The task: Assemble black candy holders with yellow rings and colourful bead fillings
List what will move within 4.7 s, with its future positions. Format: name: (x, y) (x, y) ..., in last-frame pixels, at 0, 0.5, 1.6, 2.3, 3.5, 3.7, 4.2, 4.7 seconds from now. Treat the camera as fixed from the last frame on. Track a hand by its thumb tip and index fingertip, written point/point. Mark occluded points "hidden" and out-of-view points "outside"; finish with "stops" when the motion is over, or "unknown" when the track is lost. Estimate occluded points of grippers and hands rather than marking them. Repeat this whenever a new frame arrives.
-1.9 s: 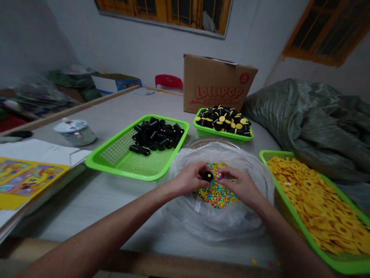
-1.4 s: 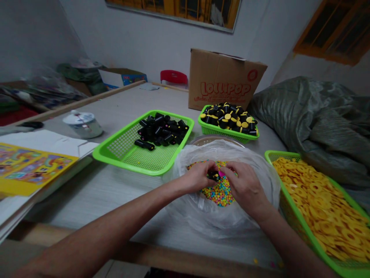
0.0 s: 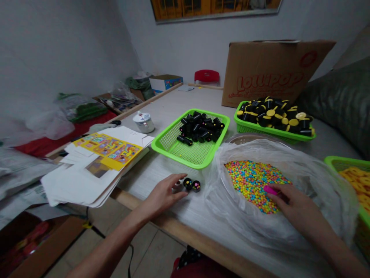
small pink scoop: (271, 190) (278, 187) (271, 180) (272, 189) (271, 186) (253, 182) (270, 180) (270, 182)
black candy holder: hidden (190, 139) (257, 178) (245, 171) (180, 178) stops
black candy holder: hidden hidden (181, 139) (181, 139) (181, 140) (179, 141) (253, 175) (260, 181)
left hand: (187, 192)/(188, 177) (192, 139)/(192, 140) (257, 187)/(264, 181) (245, 180)/(251, 168) (189, 136)/(182, 137) (185, 140)/(181, 139) (261, 185)/(264, 177) (266, 190)/(266, 183)
right hand: (270, 193)/(268, 188) (278, 187)/(274, 187) (273, 184)/(269, 177) (272, 190)/(269, 186) (272, 183)/(268, 184) (256, 187)/(249, 184) (268, 183)/(265, 178) (283, 186)/(270, 177)

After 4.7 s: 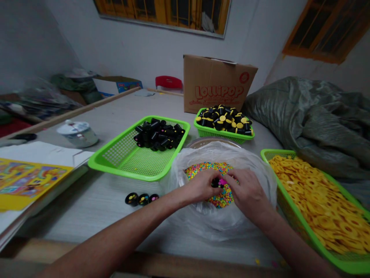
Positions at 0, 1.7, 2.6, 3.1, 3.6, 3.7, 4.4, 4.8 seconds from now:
small pink scoop: (223, 182) (213, 184) (229, 181) (228, 181) (229, 190) (228, 190) (218, 187) (210, 183)
black candy holder: (217, 183) (121, 199) stops
black candy holder: hidden (171, 142) (218, 181) (216, 182) (131, 228) (143, 220) (146, 216) (146, 216)
black candy holder: hidden hidden hidden hidden hidden hidden (162, 147) (154, 150)
left hand: (221, 190)/(222, 184) (168, 145)/(168, 141) (220, 190)/(224, 182) (220, 191)/(224, 181) (130, 236)/(136, 221) (141, 230)/(145, 215) (158, 152)/(163, 146) (155, 155)/(154, 150)
right hand: (232, 183)/(222, 178) (213, 188)/(210, 185) (231, 183)/(226, 178) (234, 187)/(229, 179) (228, 196)/(229, 186) (228, 198)/(229, 187) (220, 187)/(218, 190) (209, 187)/(208, 182)

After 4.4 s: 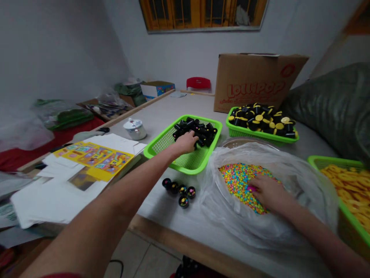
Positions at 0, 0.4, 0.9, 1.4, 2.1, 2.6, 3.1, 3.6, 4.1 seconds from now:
small pink scoop: (252, 188) (245, 183) (274, 183) (279, 185) (276, 184) (272, 191) (261, 189) (252, 186) (251, 182)
black candy holder: (197, 142) (190, 144) (256, 169) (266, 183) (266, 185) (202, 183) (176, 200) stops
left hand: (193, 147)/(197, 141) (191, 149)/(189, 144) (257, 177)/(257, 170) (270, 195)/(271, 182) (267, 197)/(268, 184) (210, 197)/(209, 179) (172, 207)/(170, 193) (205, 141)/(207, 139) (204, 145)/(205, 142)
right hand: (255, 189)/(252, 191) (245, 187)/(242, 182) (272, 188)/(270, 182) (278, 188)/(276, 181) (286, 187)/(274, 179) (274, 196)/(273, 188) unknown

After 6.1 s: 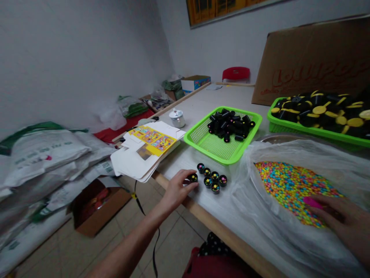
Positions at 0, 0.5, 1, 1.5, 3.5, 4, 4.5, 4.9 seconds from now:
small pink scoop: (313, 203) (324, 201) (285, 182) (316, 190) hidden hidden (283, 187) (291, 181)
black candy holder: hidden hidden (229, 132) (287, 165) (187, 157) (193, 162) stops
left hand: (196, 182)/(196, 173) (192, 161)/(195, 154) (235, 134)/(230, 132) (289, 173)/(293, 163) (193, 163)/(191, 156) (190, 154)/(194, 151) (229, 126)/(231, 124) (233, 125)/(232, 121)
right hand: (311, 205)/(308, 198) (325, 203)/(316, 203) (286, 187)/(282, 181) (313, 193)/(308, 187) unknown

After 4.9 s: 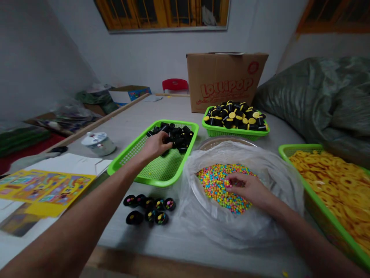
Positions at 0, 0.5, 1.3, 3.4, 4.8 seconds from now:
small pink scoop: (228, 184) (244, 185) (243, 185) (247, 192) (245, 190)
black candy holder: (167, 141) (234, 182) (237, 185) (127, 219) (127, 219)
left hand: (173, 144)/(172, 139) (238, 190)/(242, 183) (241, 193)/(242, 188) (116, 219)/(120, 207) (230, 192)/(234, 180)
right hand: (228, 189)/(225, 183) (245, 189)/(241, 182) (254, 189)/(241, 182) (249, 196)/(246, 190) (245, 195)/(242, 188)

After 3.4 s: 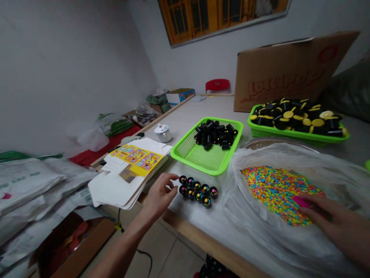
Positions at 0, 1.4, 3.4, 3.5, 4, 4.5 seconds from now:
small pink scoop: (302, 202) (303, 197) (304, 203) (302, 203) (294, 198) (266, 189)
black candy holder: hidden (278, 183) (175, 187) stops
left hand: (178, 185)/(181, 178) (282, 194)/(287, 183) (174, 194)/(177, 181) (171, 192)/(175, 179) (211, 145)/(208, 143) unknown
right hand: (306, 206)/(300, 199) (302, 202)/(298, 194) (302, 206)/(300, 201) (301, 206)/(299, 201) (296, 197)/(293, 200) (269, 195)/(265, 187)

